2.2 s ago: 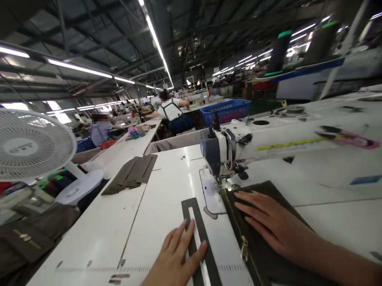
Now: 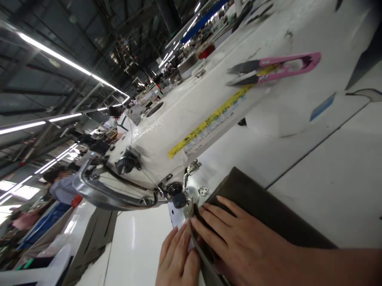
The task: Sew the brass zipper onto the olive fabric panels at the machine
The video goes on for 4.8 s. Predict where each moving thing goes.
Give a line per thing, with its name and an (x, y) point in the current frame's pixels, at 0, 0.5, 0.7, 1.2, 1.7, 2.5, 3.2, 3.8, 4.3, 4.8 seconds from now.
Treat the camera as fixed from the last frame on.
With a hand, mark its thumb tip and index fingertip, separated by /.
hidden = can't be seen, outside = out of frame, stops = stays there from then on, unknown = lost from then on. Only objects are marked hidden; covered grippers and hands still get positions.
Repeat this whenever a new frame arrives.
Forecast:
olive fabric panel with brass zipper: (257, 218) (248, 243) (237, 244) (224, 206) (225, 206) (236, 209) (238, 224) (226, 203) (216, 197) (214, 192)
slotted olive zipper frame strip: (204, 254) (212, 270) (210, 265) (204, 232) (205, 233) (211, 240) (209, 245) (201, 223) (191, 212) (190, 215)
left hand: (192, 258)/(204, 243) (198, 260)/(203, 241) (198, 247)/(202, 233) (191, 228)/(196, 218) (192, 229)/(196, 218) (193, 223)/(194, 213) (207, 257)/(205, 240) (195, 230)/(195, 219) (189, 224)/(193, 217) (190, 233)/(193, 224)
right hand: (204, 257)/(192, 224) (230, 264)/(188, 251) (225, 256)/(183, 249) (222, 227)/(189, 224) (224, 227)/(192, 220) (214, 222)/(186, 212) unknown

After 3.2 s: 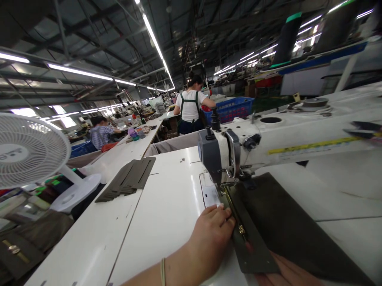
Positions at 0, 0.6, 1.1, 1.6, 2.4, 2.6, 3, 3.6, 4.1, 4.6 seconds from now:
olive fabric panel with brass zipper: (281, 222) (271, 205) (264, 197) (261, 193) (264, 206) (265, 203) (263, 201) stops
slotted olive zipper frame strip: (242, 225) (237, 208) (232, 197) (227, 200) (240, 207) (238, 205) (238, 205) (239, 205) (240, 206) (238, 203)
left hand: (238, 231)/(238, 220) (231, 210)/(232, 204) (223, 205)/(228, 203) (224, 211)/(228, 207) (228, 212)/(235, 208) (229, 212)/(236, 208) (229, 212)/(235, 208) stops

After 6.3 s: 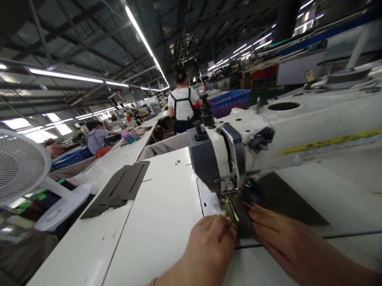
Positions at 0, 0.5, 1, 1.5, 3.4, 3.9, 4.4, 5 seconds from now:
olive fabric panel with brass zipper: (278, 203) (271, 196) (267, 191) (268, 188) (297, 243) (298, 233) (301, 259) (295, 249)
slotted olive zipper frame strip: (236, 213) (233, 208) (231, 204) (229, 201) (275, 218) (277, 205) (268, 209) (274, 199)
left hand: (236, 232)/(238, 230) (232, 218)/(231, 221) (227, 215)/(227, 213) (223, 213)/(225, 211) (233, 249)/(238, 266) outside/(362, 281) (229, 222)/(230, 218) (224, 213)/(228, 213)
right hand: (261, 230)/(237, 224) (252, 216)/(231, 217) (249, 207)/(232, 211) (243, 203)/(230, 209) unknown

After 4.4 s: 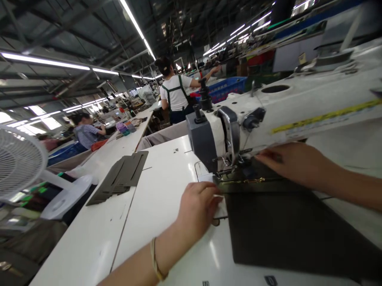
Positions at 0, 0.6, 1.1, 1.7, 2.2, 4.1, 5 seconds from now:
olive fabric panel with brass zipper: (281, 218) (277, 212) (283, 206) (278, 205) (277, 205) (305, 217) (290, 226)
slotted olive zipper frame strip: (257, 183) (262, 175) (264, 169) (263, 169) (260, 168) (246, 214) (246, 227)
left hand: (223, 196)/(225, 193) (219, 190)/(223, 190) (222, 191)/(224, 191) (221, 190)/(221, 189) (220, 187)/(219, 189) (228, 216)/(228, 226) (225, 207)/(227, 211)
right hand: (254, 159)/(261, 164) (234, 198)/(231, 195) (236, 189)/(226, 183) (234, 188)/(224, 181) (233, 187)/(223, 180) unknown

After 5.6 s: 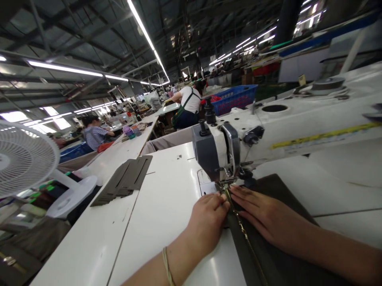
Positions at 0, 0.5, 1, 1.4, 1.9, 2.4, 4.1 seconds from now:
olive fabric panel with brass zipper: (278, 230) (277, 229) (278, 225) (289, 235) (280, 224) (273, 209) (263, 199)
slotted olive zipper frame strip: (244, 234) (244, 232) (244, 234) (247, 237) (245, 237) (244, 226) (235, 208)
left hand: (229, 209)/(233, 207) (230, 209)/(232, 207) (227, 211)/(232, 205) (237, 240)/(244, 230) (237, 235)/(242, 230) (232, 219)/(235, 216) (226, 211)/(232, 203)
right hand: (244, 209)/(228, 197) (243, 207)/(228, 196) (249, 217)/(248, 223) outside/(251, 265) (249, 232)/(233, 208) (243, 212)/(230, 196) unknown

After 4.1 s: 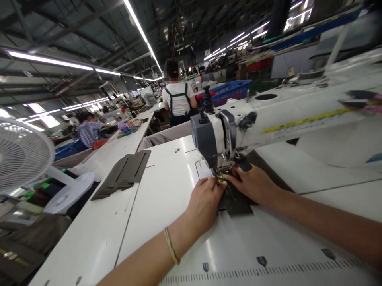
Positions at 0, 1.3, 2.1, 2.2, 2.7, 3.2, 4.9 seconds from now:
olive fabric panel with brass zipper: (257, 181) (260, 180) (254, 178) (254, 174) (251, 168) (249, 167) (272, 179)
slotted olive zipper frame strip: (232, 191) (228, 187) (225, 185) (224, 183) (222, 177) (220, 178) (255, 181)
left hand: (223, 194)/(228, 187) (228, 199)/(233, 197) (227, 202)/(226, 196) (227, 200)/(227, 197) (221, 186)/(222, 186) (221, 185)/(218, 187) (209, 174)/(223, 186)

